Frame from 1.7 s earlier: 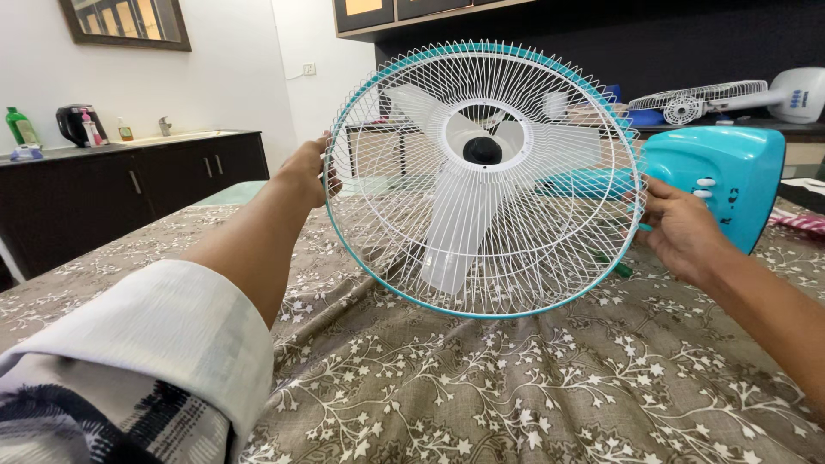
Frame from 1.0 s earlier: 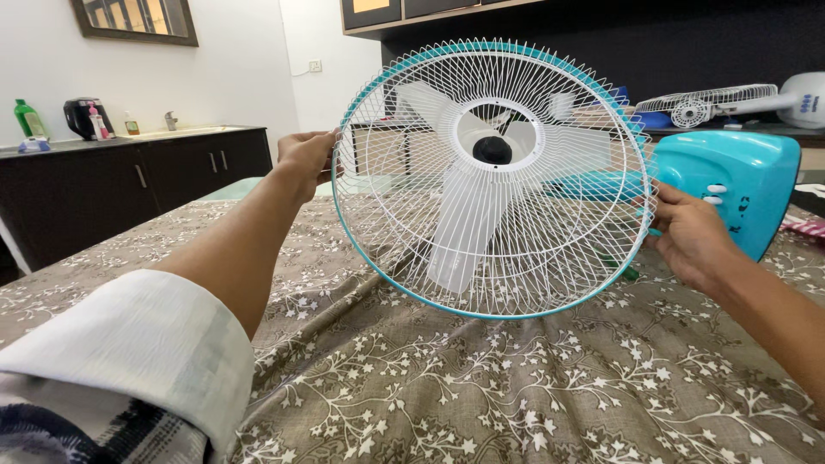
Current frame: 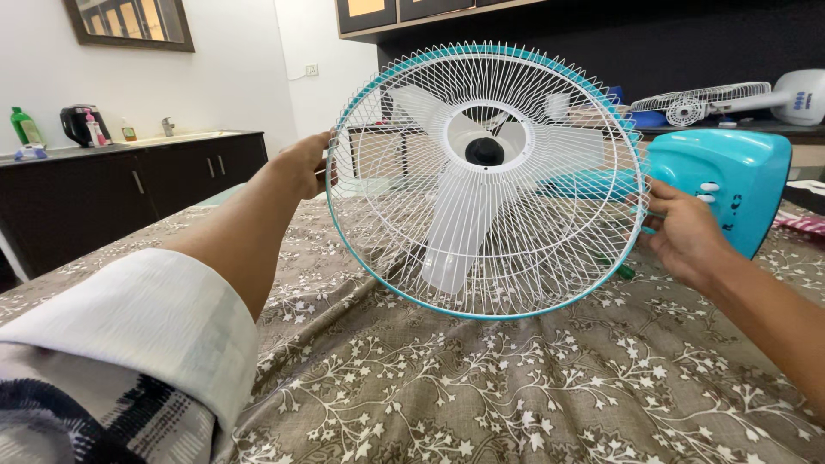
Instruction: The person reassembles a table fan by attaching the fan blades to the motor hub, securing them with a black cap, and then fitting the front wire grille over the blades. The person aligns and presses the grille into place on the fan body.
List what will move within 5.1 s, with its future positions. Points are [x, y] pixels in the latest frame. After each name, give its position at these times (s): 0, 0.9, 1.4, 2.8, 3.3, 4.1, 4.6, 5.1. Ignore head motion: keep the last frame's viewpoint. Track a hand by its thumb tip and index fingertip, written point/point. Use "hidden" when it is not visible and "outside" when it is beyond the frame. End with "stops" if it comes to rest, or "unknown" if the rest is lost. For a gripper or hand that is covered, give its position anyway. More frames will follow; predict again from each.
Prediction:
left hand: [330, 130]/[333, 147] [330, 123]/[337, 145] [328, 125]/[336, 145] [322, 139]/[323, 156] [321, 195]/[334, 201] [326, 207]/[333, 209] stops
right hand: [644, 193]/[626, 176] [645, 195]/[628, 177] [645, 195]/[635, 179] [636, 170]/[624, 187] [646, 164]/[628, 182] [659, 176]/[639, 178] [652, 184]/[632, 182] [654, 192]/[633, 188]

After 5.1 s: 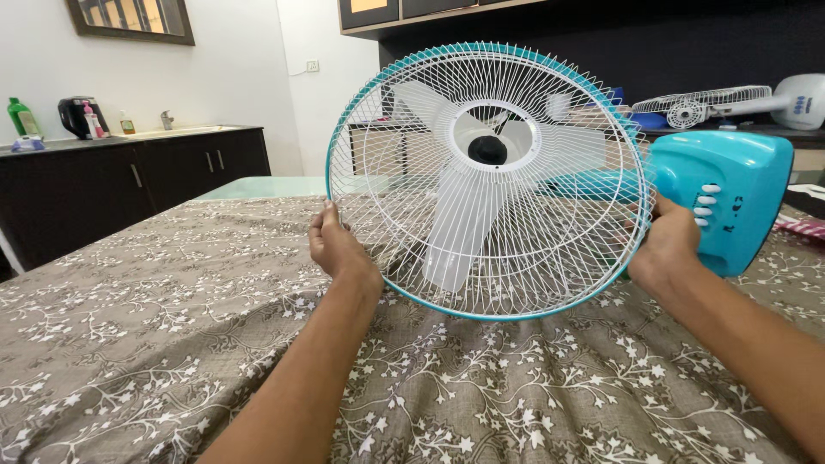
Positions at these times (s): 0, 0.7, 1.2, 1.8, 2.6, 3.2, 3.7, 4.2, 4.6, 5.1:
left hand: [329, 207]/[335, 209] [331, 200]/[346, 209] stops
right hand: [656, 195]/[636, 190] [651, 204]/[637, 192] [659, 195]/[650, 198] [648, 198]/[638, 202] [650, 200]/[641, 200] [659, 192]/[652, 193] [631, 105]/[620, 112] [621, 107]/[611, 119] [612, 105]/[606, 120] [615, 104]/[606, 119]

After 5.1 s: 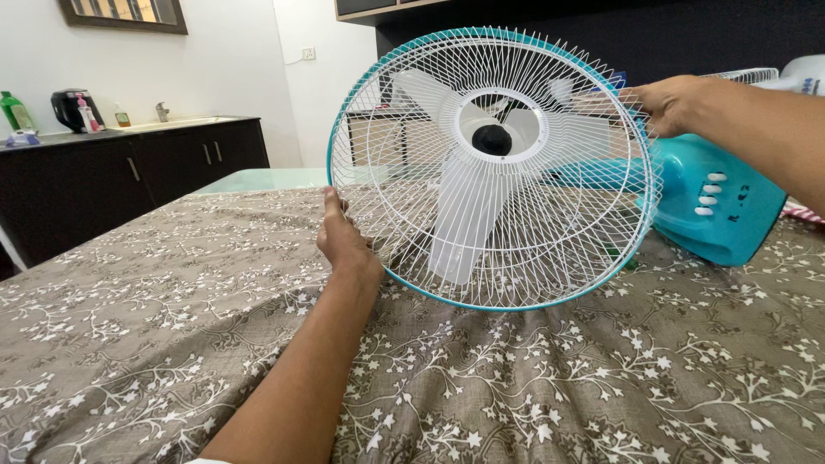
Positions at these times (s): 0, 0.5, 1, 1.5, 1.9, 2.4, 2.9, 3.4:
right hand: [620, 91]/[611, 106] [629, 93]/[611, 105] [629, 95]/[616, 103] [631, 92]/[616, 100] [650, 98]/[632, 113] [639, 164]/[635, 184] [641, 169]/[642, 188] [642, 163]/[630, 188]

